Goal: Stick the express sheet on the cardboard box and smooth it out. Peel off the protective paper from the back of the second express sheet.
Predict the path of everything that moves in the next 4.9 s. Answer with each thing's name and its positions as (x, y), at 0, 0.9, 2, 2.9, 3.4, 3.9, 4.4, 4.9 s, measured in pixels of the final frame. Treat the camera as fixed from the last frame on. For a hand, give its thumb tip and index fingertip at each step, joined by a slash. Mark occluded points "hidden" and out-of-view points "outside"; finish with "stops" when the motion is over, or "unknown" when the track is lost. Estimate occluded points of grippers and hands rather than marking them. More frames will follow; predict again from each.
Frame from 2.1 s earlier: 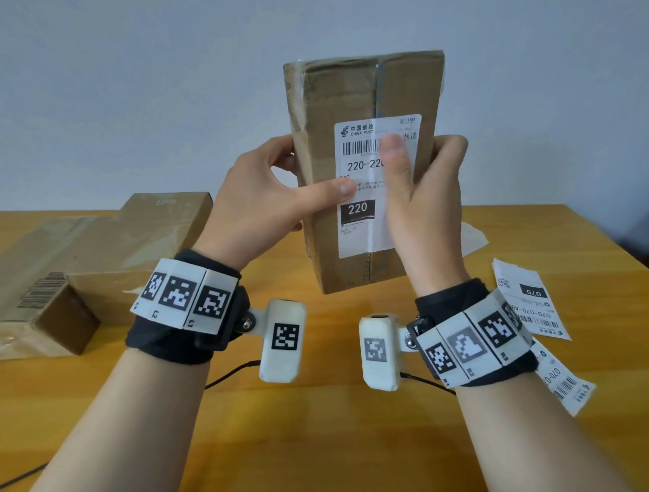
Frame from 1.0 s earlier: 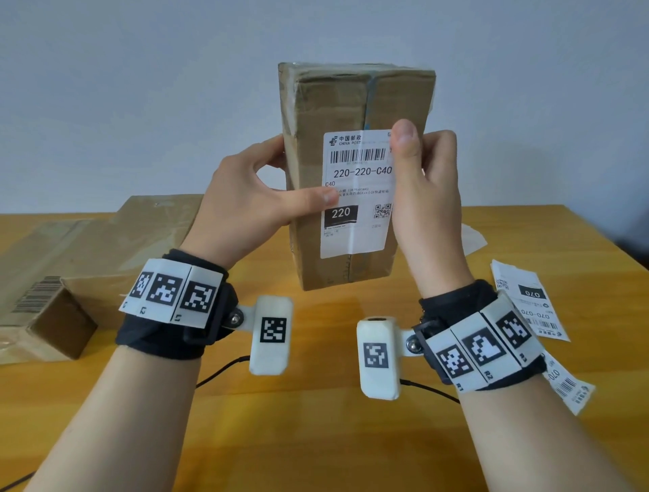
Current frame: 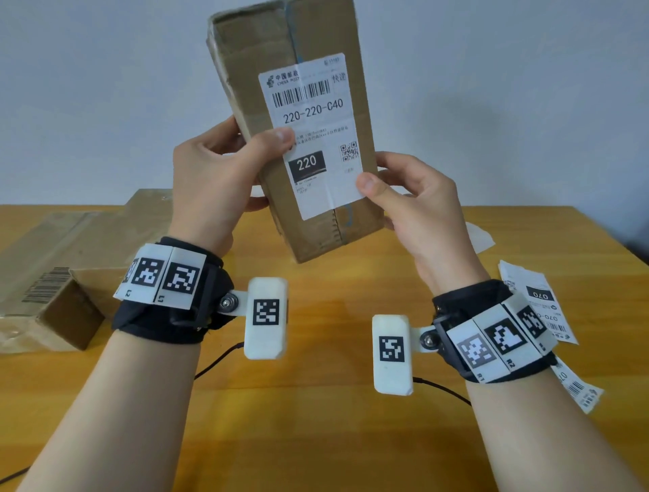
long taped cardboard box with 220 label: (302, 132) (352, 139) (372, 171) (405, 184) (402, 199) (355, 220) (352, 245) (369, 253)
left hand: (281, 133)/(281, 122) (330, 190)/(309, 134) (370, 197)/(324, 157) (395, 225)/(363, 159) (391, 241)/(361, 181) (341, 212)/(304, 201) (320, 236)/(329, 229) (327, 234)/(308, 221)
right hand: (362, 175)/(366, 156) (372, 184)/(389, 172) (361, 155)/(421, 152) (479, 132)/(452, 165) (542, 117)/(492, 145) (426, 161)/(385, 200) (366, 198)/(363, 210) (397, 219)/(404, 238)

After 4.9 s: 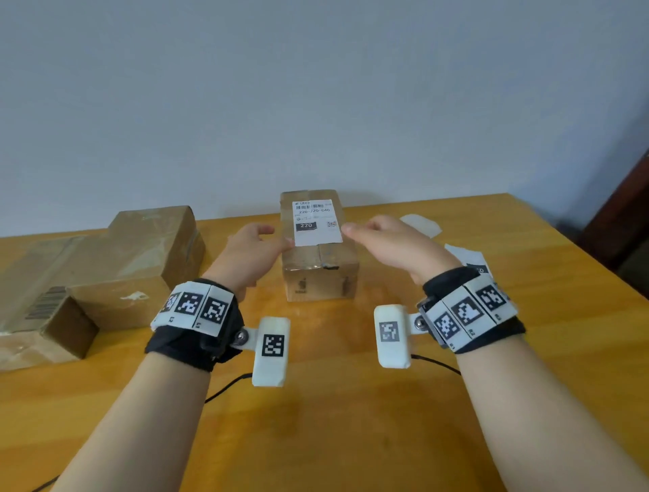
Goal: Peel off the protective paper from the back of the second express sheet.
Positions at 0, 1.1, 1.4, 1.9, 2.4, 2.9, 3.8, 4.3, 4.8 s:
long taped cardboard box with 220 label: (317, 244) (335, 257) stops
white express sheet marked 070: (469, 261) (469, 261) (450, 266) (452, 239) (377, 204) (271, 231) (279, 224) (301, 279) (299, 269)
left hand: (292, 236)/(276, 226) (352, 272)/(353, 266) (346, 263)/(352, 263) (339, 257)/(341, 247) (327, 204)/(321, 209) (258, 222)/(267, 227) (268, 206)/(277, 221) (289, 224)/(302, 232) (278, 218)/(298, 225)
right hand: (345, 217)/(357, 233) (435, 274)/(439, 278) (438, 279)/(456, 275) (465, 247)/(475, 220) (402, 182)/(409, 157) (288, 241)/(297, 228) (287, 239)/(285, 252) (312, 216)/(304, 226) (310, 204)/(298, 224)

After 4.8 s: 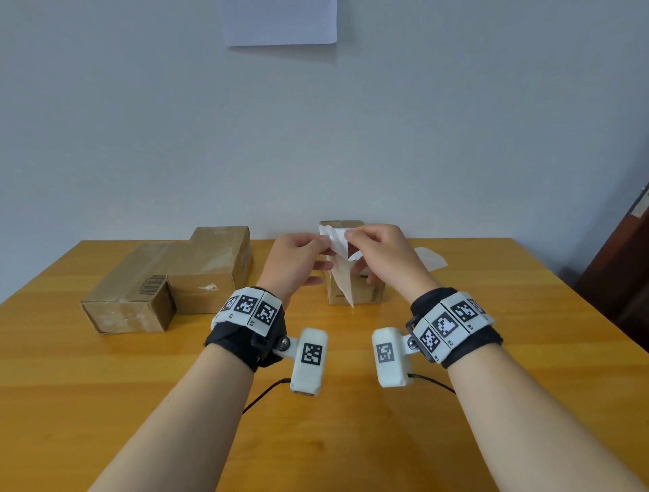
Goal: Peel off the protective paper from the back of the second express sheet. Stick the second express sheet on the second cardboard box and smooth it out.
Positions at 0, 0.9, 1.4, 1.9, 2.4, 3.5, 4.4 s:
thick taped cardboard box with torn patch: (209, 269) (209, 269) (209, 269) (209, 269) (209, 269) (303, 294) (312, 301)
white express sheet marked 070: (343, 262) (356, 218) (414, 200) (478, 200) (410, 215) (328, 216) (319, 252)
translucent protective backing paper: (330, 241) (320, 232) (342, 224) (432, 260) (426, 290) stops
left hand: (324, 236)/(337, 243) (302, 236)/(306, 238) (322, 234)/(323, 233) (401, 259)/(386, 256) (317, 230)/(315, 214) (295, 285)/(296, 273) (309, 241)/(301, 237)
right hand: (347, 228)/(338, 241) (373, 219)/(371, 218) (438, 208)/(432, 210) (485, 218)/(478, 217) (421, 229)/(416, 227) (338, 230)/(333, 230) (332, 263)/(330, 259)

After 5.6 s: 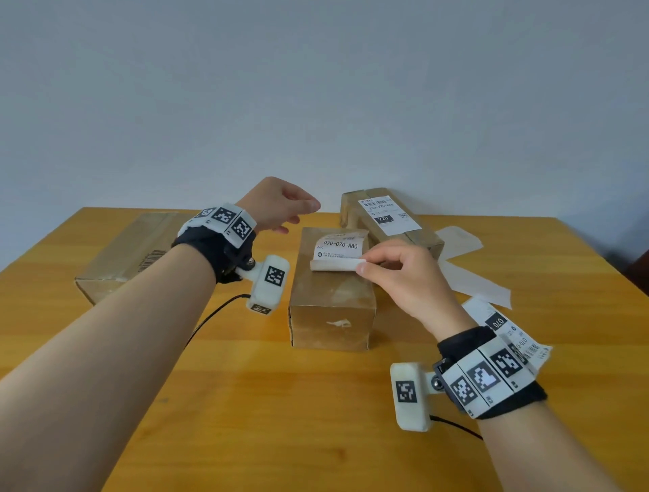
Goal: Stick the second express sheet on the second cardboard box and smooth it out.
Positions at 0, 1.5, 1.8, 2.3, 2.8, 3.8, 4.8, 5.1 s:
thick taped cardboard box with torn patch: (334, 288) (334, 288) (334, 288) (334, 288) (334, 288) (333, 289) (321, 217) (332, 214)
white express sheet marked 070: (339, 253) (334, 241) (332, 251) (334, 254) (332, 256) (332, 259) (331, 219) (343, 220)
left hand: (318, 202)/(316, 206) (317, 208)/(319, 213) (320, 221)/(317, 225) (324, 226)/(321, 230) (323, 227)/(321, 231) (324, 236)/(322, 225) (323, 216)/(283, 187) (333, 216)/(296, 190)
right hand: (358, 263)/(357, 260) (357, 273)/(351, 268) (354, 278)/(348, 273) (356, 281)/(349, 275) (354, 284)/(347, 278) (352, 285)/(346, 283) (351, 208)/(350, 203) (357, 172)/(379, 170)

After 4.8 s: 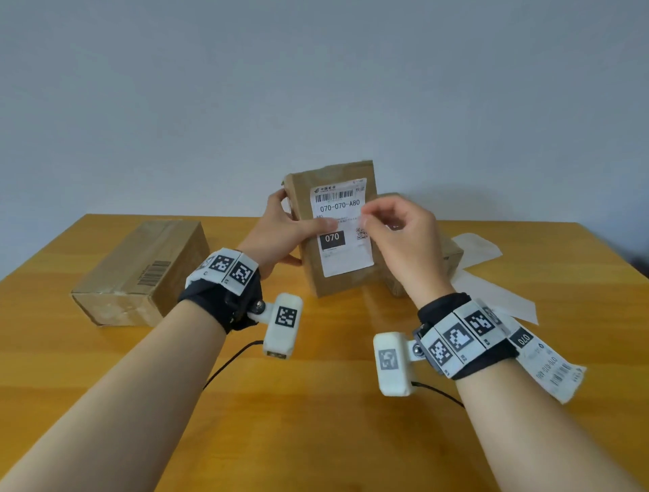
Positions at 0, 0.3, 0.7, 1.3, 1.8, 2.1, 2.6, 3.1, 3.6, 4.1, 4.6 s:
thick taped cardboard box with torn patch: (333, 227) (346, 224) (357, 215) (367, 211) (372, 206) (365, 203) (375, 200) (376, 199) (375, 204) (373, 205) (385, 202)
white express sheet marked 070: (342, 227) (355, 229) (367, 220) (385, 222) (392, 222) (383, 218) (387, 222) (394, 225) (390, 231) (388, 228) (400, 230)
left hand: (333, 225)/(290, 194) (344, 225)/(304, 197) (361, 214)/(315, 187) (375, 218)/(326, 173) (375, 225)/(328, 169) (371, 220)/(321, 169) (385, 227)/(331, 174) (380, 231)/(331, 166) (375, 236)/(330, 169) (395, 229)/(333, 169) (395, 239)/(339, 163)
right hand: (364, 217)/(363, 211) (371, 177)/(394, 175) (383, 159)/(401, 166) (421, 155)/(424, 168) (460, 156)/(430, 183) (428, 155)/(415, 166) (426, 158)/(432, 166) (463, 155)/(437, 173) (462, 158)/(440, 156) (437, 149)/(433, 162) (475, 156)/(448, 165)

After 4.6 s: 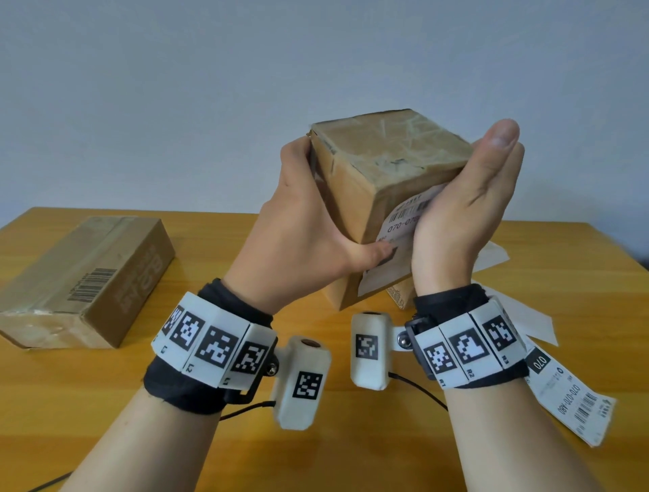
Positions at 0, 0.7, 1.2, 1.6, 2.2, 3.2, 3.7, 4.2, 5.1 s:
thick taped cardboard box with torn patch: (383, 201) (371, 202) (382, 196) (389, 193) (365, 192) (354, 194) (369, 208) (380, 209) (356, 224)
white express sheet marked 070: (401, 235) (384, 237) (395, 238) (401, 239) (381, 233) (354, 205) (375, 215) (390, 226) (356, 236)
left hand: (394, 249)/(324, 148) (366, 243)/(310, 155) (407, 245)/(325, 147) (396, 250)/(324, 141) (360, 239)/(301, 137) (338, 193)/(278, 156) (372, 211)/(308, 164) (371, 222)/(312, 163) (348, 205)/(284, 161)
right hand: (501, 140)/(462, 152) (475, 140)/(449, 154) (484, 137)/(467, 156) (523, 136)/(477, 161) (508, 145)/(455, 168) (405, 144)/(390, 162) (402, 138)/(415, 159) (472, 147)/(433, 172) (385, 151)/(378, 173)

